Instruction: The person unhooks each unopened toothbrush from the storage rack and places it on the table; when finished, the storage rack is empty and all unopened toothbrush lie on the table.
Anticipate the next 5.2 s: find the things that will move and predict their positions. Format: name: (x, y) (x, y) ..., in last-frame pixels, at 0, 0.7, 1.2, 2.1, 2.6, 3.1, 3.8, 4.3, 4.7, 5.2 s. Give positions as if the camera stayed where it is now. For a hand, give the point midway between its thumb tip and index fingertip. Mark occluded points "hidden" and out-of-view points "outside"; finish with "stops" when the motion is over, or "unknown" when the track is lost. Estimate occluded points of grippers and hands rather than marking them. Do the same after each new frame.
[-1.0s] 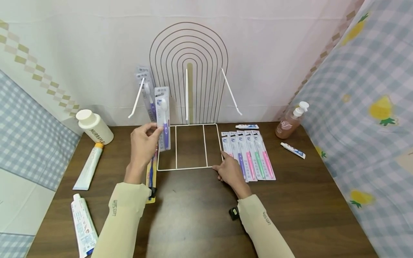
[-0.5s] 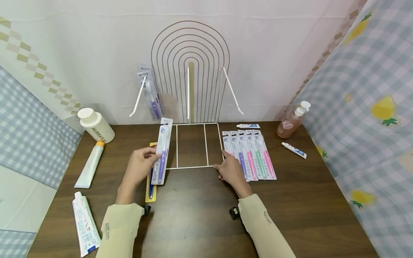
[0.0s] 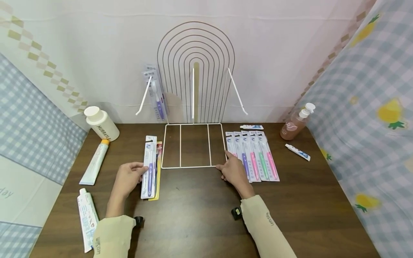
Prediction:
purple toothbrush in white blister pack: (157, 95) (157, 95) (157, 95) (157, 95) (157, 95) (157, 95) (159, 96) (166, 110) (157, 143) (136, 164)
left hand: (149, 166) (146, 168) (145, 170) (148, 150) (154, 112) (156, 106) (159, 105) (163, 118) (156, 142) (136, 162)

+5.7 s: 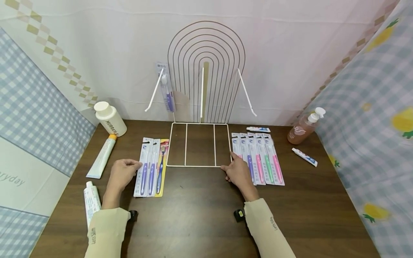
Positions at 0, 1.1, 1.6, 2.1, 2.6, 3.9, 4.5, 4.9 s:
purple toothbrush in white blister pack: (166, 87) (166, 87) (166, 87) (167, 88) (168, 90) (155, 133) (135, 164) (134, 169)
left hand: (142, 164) (142, 159) (157, 114) (165, 95) (167, 96) (153, 131) (134, 158) (133, 164)

